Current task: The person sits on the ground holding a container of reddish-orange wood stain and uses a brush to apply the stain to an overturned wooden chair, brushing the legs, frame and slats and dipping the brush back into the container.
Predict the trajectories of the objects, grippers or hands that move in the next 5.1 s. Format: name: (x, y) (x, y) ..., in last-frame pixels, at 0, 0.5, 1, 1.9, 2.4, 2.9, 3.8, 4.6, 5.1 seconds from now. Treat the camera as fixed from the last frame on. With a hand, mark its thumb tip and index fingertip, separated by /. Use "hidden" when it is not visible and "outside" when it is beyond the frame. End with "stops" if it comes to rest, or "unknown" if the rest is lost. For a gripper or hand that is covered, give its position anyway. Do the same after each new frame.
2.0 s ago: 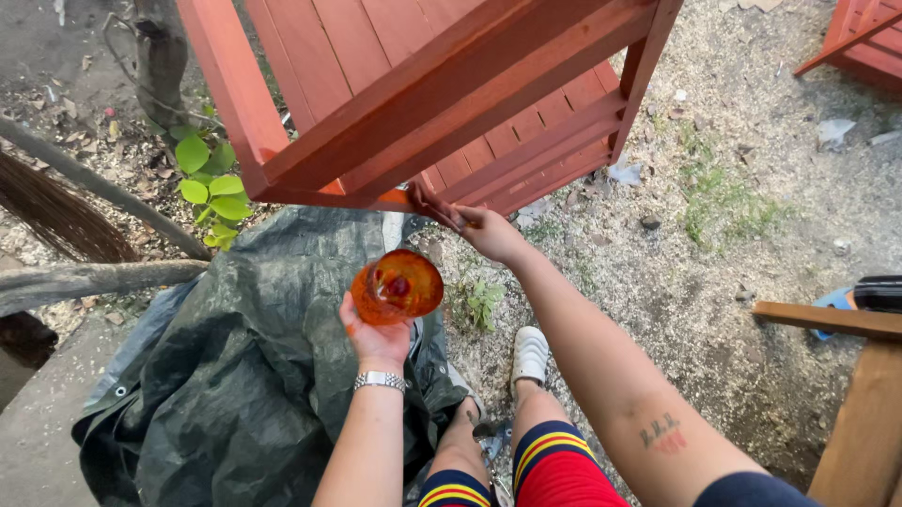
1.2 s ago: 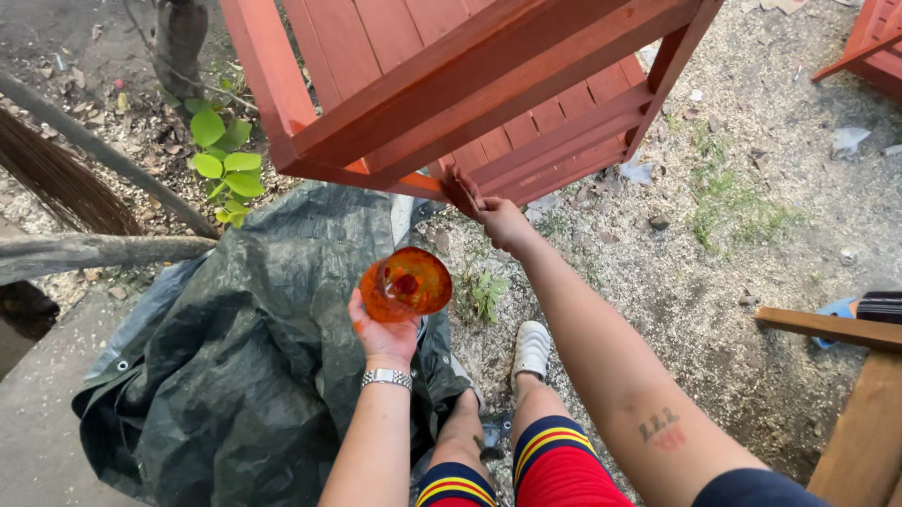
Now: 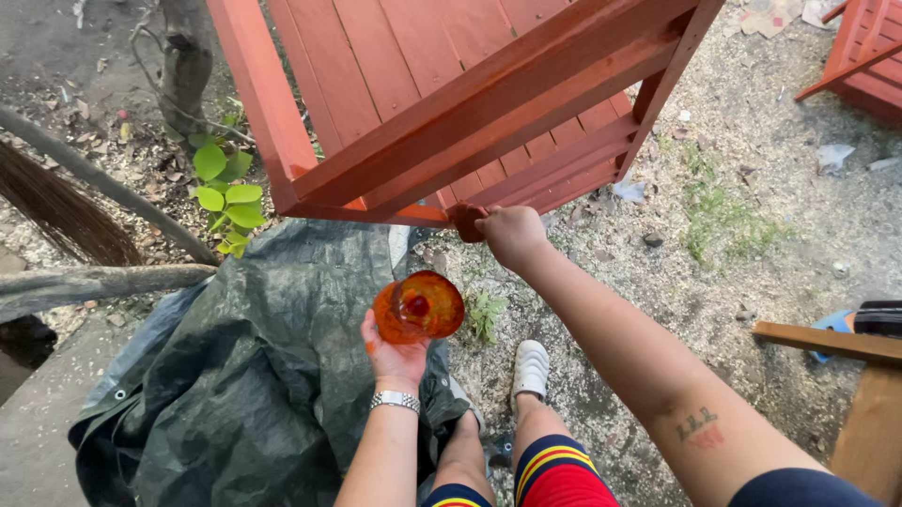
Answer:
orange-stained plastic container: (419, 307) (433, 299) (451, 277) (433, 277) (473, 273) (527, 275) (546, 252) (538, 240) (504, 266)
paintbrush with black and yellow handle: (474, 223) (491, 203) (603, 157) (510, 203) (649, 157) (666, 153) (661, 182) (646, 229) (572, 253)
left hand: (369, 312)/(393, 290) (384, 305)/(406, 281) (401, 277)/(423, 256) (383, 273)/(408, 254) (427, 270)/(448, 251) (481, 276)/(498, 253) (510, 262)/(522, 237) (503, 258)/(518, 225) (474, 289)/(482, 254)
right hand: (499, 236)/(487, 232) (515, 224)/(504, 220) (597, 181)/(599, 174) (511, 233)/(516, 219) (646, 195)/(647, 169) (673, 181)/(665, 176) (659, 208)/(672, 192) (650, 238)/(648, 235) (588, 257)/(580, 255)

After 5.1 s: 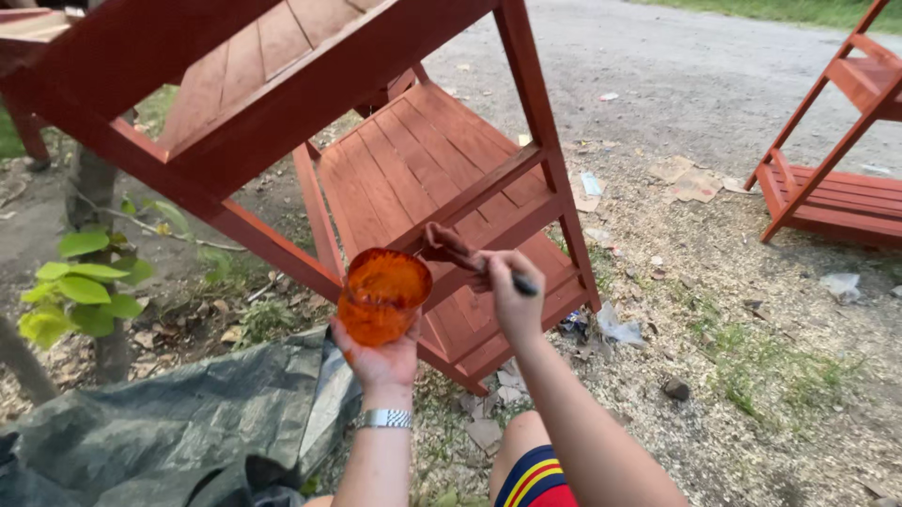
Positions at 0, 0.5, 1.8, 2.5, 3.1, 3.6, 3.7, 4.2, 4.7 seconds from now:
orange-stained plastic container: (383, 296) (389, 298) (419, 295) (463, 290) (457, 286) (439, 299) stops
paintbrush with black and yellow handle: (472, 259) (481, 227) (579, 182) (572, 175) (577, 184) (591, 226) (580, 201) (594, 220) (518, 169)
left hand: (328, 318)/(355, 285) (335, 319)/(366, 287) (367, 312)/(396, 282) (417, 302)/(439, 279) (413, 303)/(437, 279) (393, 316)/(421, 288) stops
right hand: (495, 261)/(483, 261) (490, 238)/(490, 240) (601, 188)/(595, 191) (584, 172)/(580, 182) (591, 176)/(589, 187) (603, 219)/(599, 226) (598, 193)/(596, 203) (603, 211)/(598, 218) (506, 162)/(510, 165)

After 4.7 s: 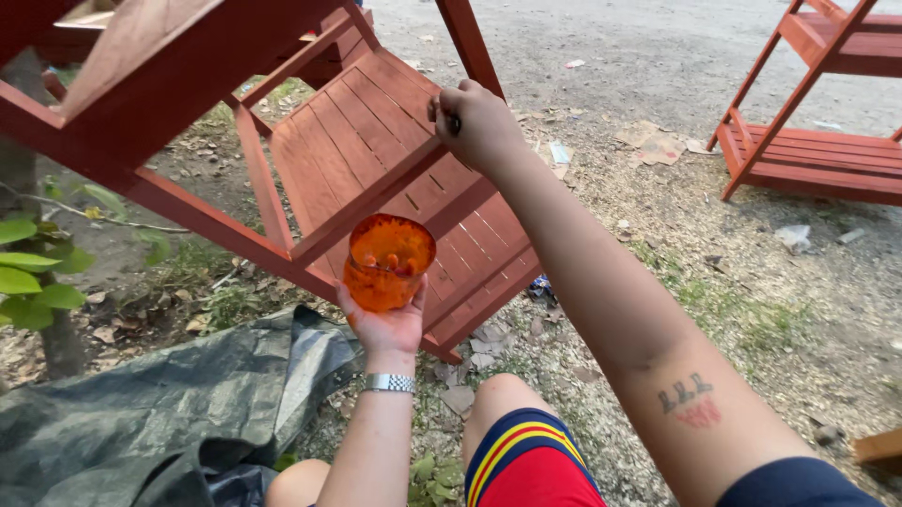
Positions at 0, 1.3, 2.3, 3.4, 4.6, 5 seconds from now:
orange-stained plastic container: (386, 262) (344, 272) (333, 293) (253, 340) (239, 335) (246, 335)
paintbrush with black and yellow handle: (451, 121) (435, 197) (444, 125) (339, 303) (328, 303) (434, 205)
left hand: (335, 282)/(367, 255) (292, 298)/(324, 266) (277, 322)/(309, 285) (190, 380)/(222, 337) (176, 378)/(211, 333) (186, 376)/(218, 334)
right hand: (438, 115)/(443, 118) (454, 198)/(446, 204) (436, 122)/(448, 125) (347, 324)/(347, 323) (328, 339)/(335, 331) (429, 229)/(426, 219)

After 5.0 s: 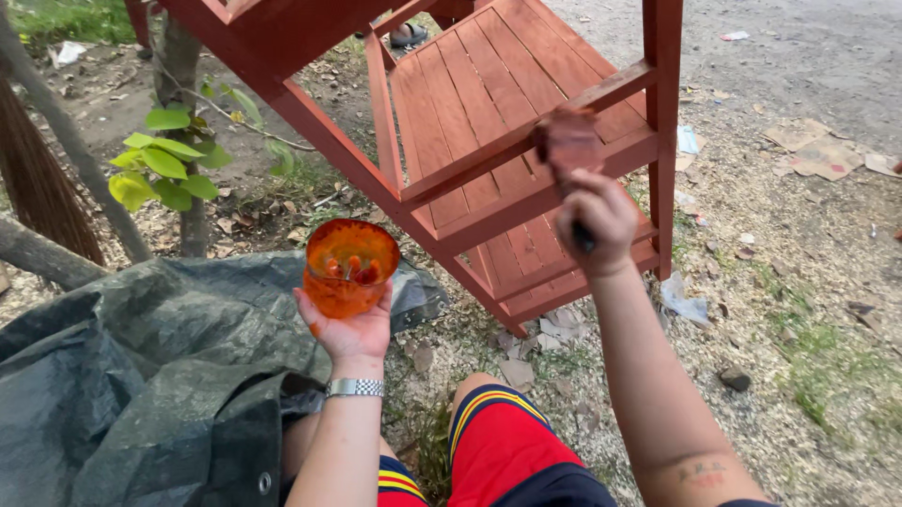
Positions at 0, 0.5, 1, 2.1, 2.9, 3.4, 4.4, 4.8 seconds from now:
orange-stained plastic container: (350, 268) (341, 263) (347, 258) (315, 276) (286, 288) (272, 290) (258, 272) (254, 271)
paintbrush with black and yellow handle: (575, 176) (484, 224) (436, 248) (460, 238) (435, 242) (398, 259) (303, 200) (305, 205)
left hand: (294, 293)/(324, 259) (285, 289)/(317, 254) (290, 284)/(322, 249) (261, 306)/(294, 269) (229, 323)/(259, 286) (213, 324)/(248, 286) (191, 309)/(228, 267) (185, 310)/(223, 267)
right hand: (561, 202)/(561, 191) (484, 254)/(493, 255) (441, 280)/(448, 278) (462, 261)/(470, 256) (427, 269)/(432, 272) (397, 281)/(398, 282) (296, 220)/(301, 226) (279, 220)/(289, 209)

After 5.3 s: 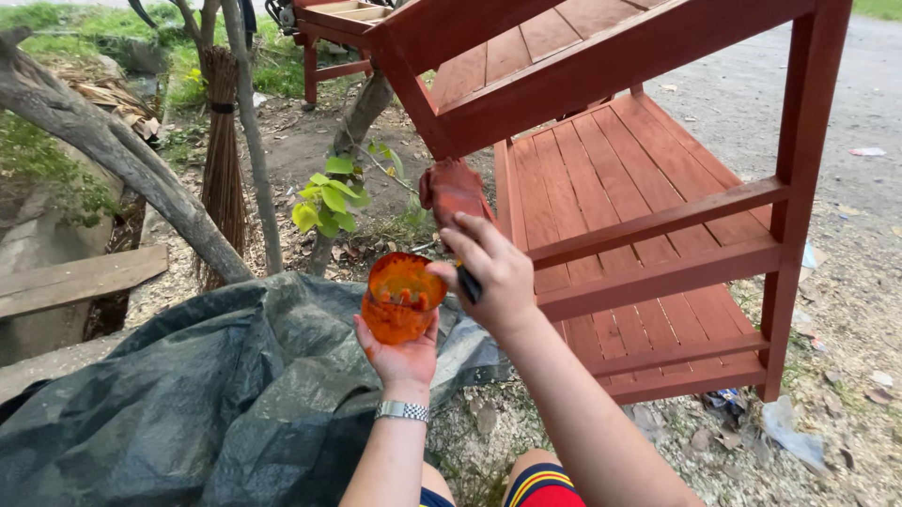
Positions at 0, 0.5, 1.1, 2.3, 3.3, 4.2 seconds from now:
orange-stained plastic container: (403, 297) (406, 301) (407, 284) (388, 271) (399, 266) (399, 269)
paintbrush with black and yellow handle: (458, 225) (483, 245) (494, 255) (442, 133) (475, 60) (469, 69)
left hand: (352, 317)/(381, 289) (356, 322)/(376, 295) (357, 305)/(383, 277) (334, 293)/(364, 262) (346, 284)/(377, 258) (344, 286)/(375, 257)
right hand: (430, 268)/(449, 236) (481, 271)/(481, 256) (514, 305)/(513, 297) (463, 176)/(467, 163) (475, 13)/(474, 36) (498, 26)/(490, 55)

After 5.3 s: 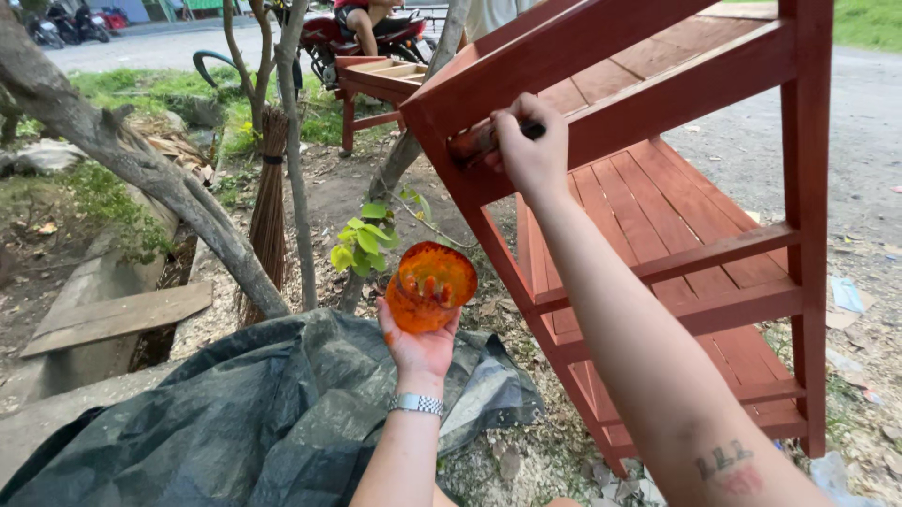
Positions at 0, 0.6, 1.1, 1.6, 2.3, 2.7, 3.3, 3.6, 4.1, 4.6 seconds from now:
orange-stained plastic container: (430, 287) (419, 296) (428, 303) (442, 310) (454, 314) (456, 318) (453, 329) (448, 326) (452, 326) (430, 340)
paintbrush with black and yellow handle: (490, 138) (527, 131) (522, 133) (604, 188) (587, 219) (593, 253) (551, 271) (540, 238) (558, 277) (508, 277)
left hand: (377, 301)/(406, 276) (370, 310)/(395, 286) (379, 317)/(407, 292) (398, 323)/(420, 301) (415, 325)/(434, 306) (416, 329)/(436, 309) (413, 340)/(433, 321) (406, 339)/(428, 319) (409, 339)/(433, 318) (388, 354)/(412, 331)
right hand: (511, 111)/(514, 128) (561, 100)/(551, 116) (543, 101)/(544, 124) (668, 161)/(641, 180) (616, 215)/(606, 219) (637, 249)/(616, 250) (565, 271)/(572, 283) (550, 214)/(554, 235) (572, 257)/(571, 271) (527, 313)/(519, 294)

